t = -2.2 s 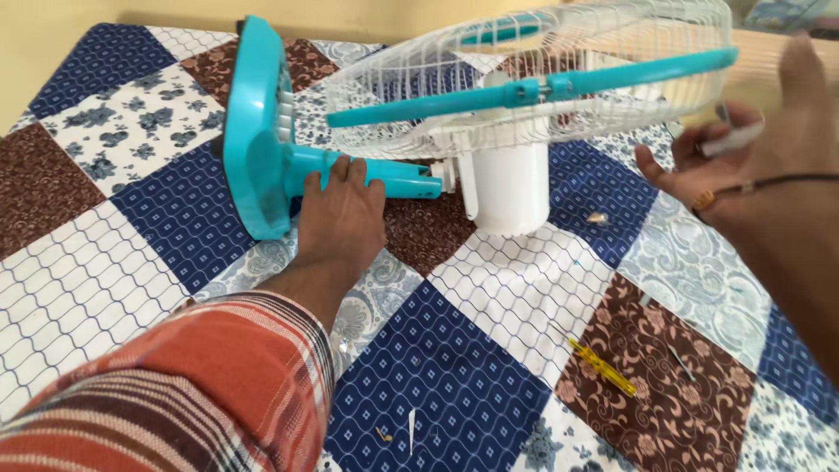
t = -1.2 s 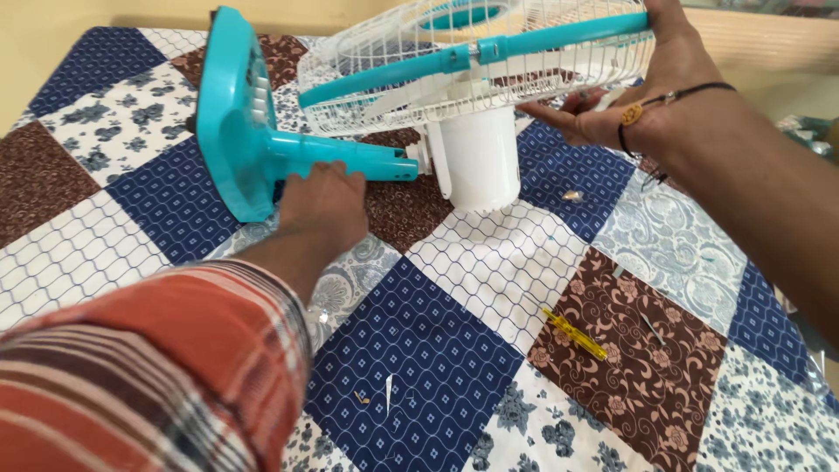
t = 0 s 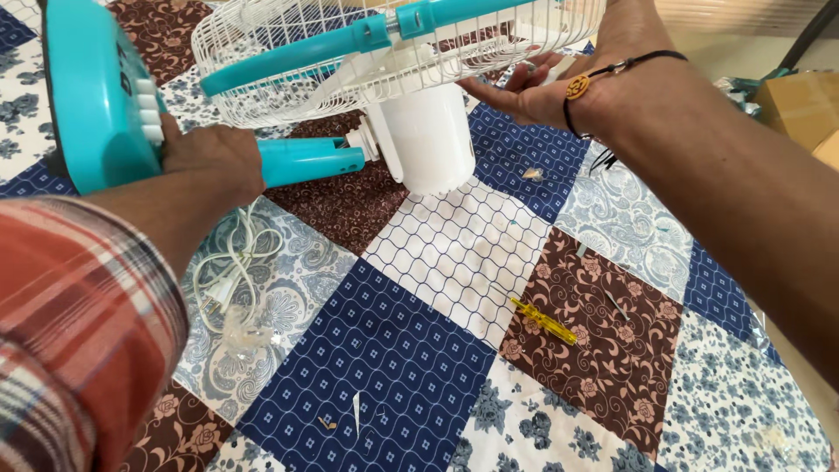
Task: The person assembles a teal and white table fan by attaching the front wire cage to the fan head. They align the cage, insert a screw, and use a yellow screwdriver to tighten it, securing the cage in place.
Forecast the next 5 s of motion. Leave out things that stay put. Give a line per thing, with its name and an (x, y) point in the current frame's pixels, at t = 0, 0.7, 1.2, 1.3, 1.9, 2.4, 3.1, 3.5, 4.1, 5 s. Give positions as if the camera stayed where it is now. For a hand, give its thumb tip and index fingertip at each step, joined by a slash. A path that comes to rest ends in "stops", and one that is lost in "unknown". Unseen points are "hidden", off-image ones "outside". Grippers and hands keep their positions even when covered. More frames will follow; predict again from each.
teal and white table fan: (367, 94) (377, 131) (379, 130) (372, 131) (382, 147) (370, 146) (369, 150) (353, 162) (355, 151) (381, 158)
screw with white plastic knob: (560, 68) (581, 93) (595, 64) (589, 61) (576, 103) (568, 121) (619, 70) (592, 123) (460, 203) (641, 74)
left hand: (255, 183)/(236, 154) (287, 237)/(256, 206) (289, 260)/(256, 213) (293, 266)/(257, 217) (296, 260)/(284, 219) (283, 244)/(283, 217) (300, 241)/(284, 220) (380, 179)/(331, 113) (332, 244)/(294, 237) (310, 247)/(306, 226)
right hand: outside/(544, 60) outside/(551, 56) outside/(581, 61) outside/(568, 48) outside/(546, 66) (655, 11)/(563, 101) (533, 65)/(580, 42) (526, 120)/(563, 126) (445, 213)/(448, 201) (593, 23)/(591, 48)

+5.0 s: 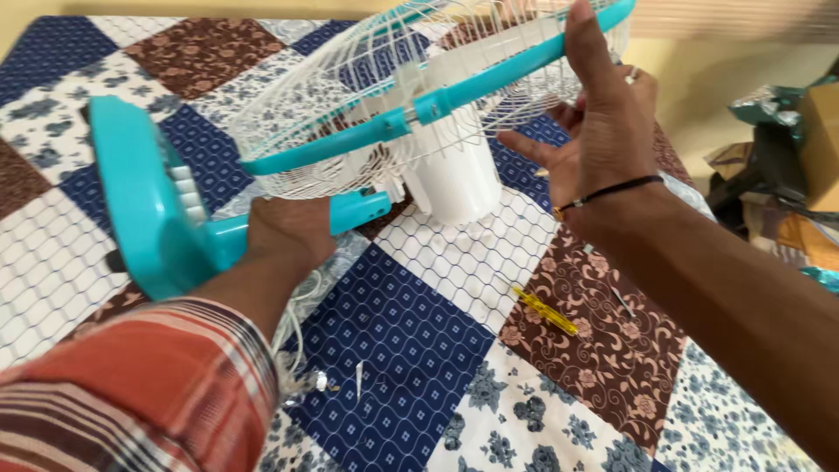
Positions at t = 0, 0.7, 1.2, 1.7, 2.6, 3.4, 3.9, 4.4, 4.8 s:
teal and white table fan: (391, 155) (369, 133) (353, 142) (349, 135) (356, 141) (342, 147) stops
left hand: (324, 239)/(321, 219) (346, 255)/(312, 213) (361, 284)/(330, 233) (349, 277)/(330, 209) (340, 271)/(338, 204) (336, 269)/(324, 202) (339, 264)/(322, 200) (336, 265)/(323, 204) (339, 258)/(325, 200)
right hand: (579, 30)/(589, 54) outside/(589, 24) unknown

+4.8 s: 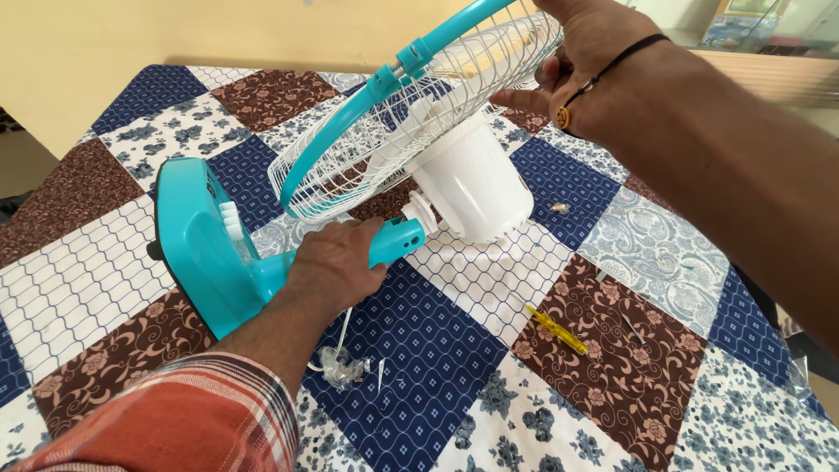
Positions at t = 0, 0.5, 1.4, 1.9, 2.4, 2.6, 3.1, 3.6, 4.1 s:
left hand: (383, 269)/(375, 220) (388, 258)/(373, 216) (391, 256)/(373, 224) (389, 253)/(372, 221) (390, 247)/(371, 219) (390, 247)/(371, 221) (395, 251)/(372, 226) (398, 253)/(376, 237) (400, 258)/(376, 263)
right hand: outside/(539, 20) outside/(545, 28) outside/(529, 11) outside/(525, 17) outside/(528, 14) outside/(528, 20) outside/(530, 32) outside/(530, 43) outside/(537, 45)

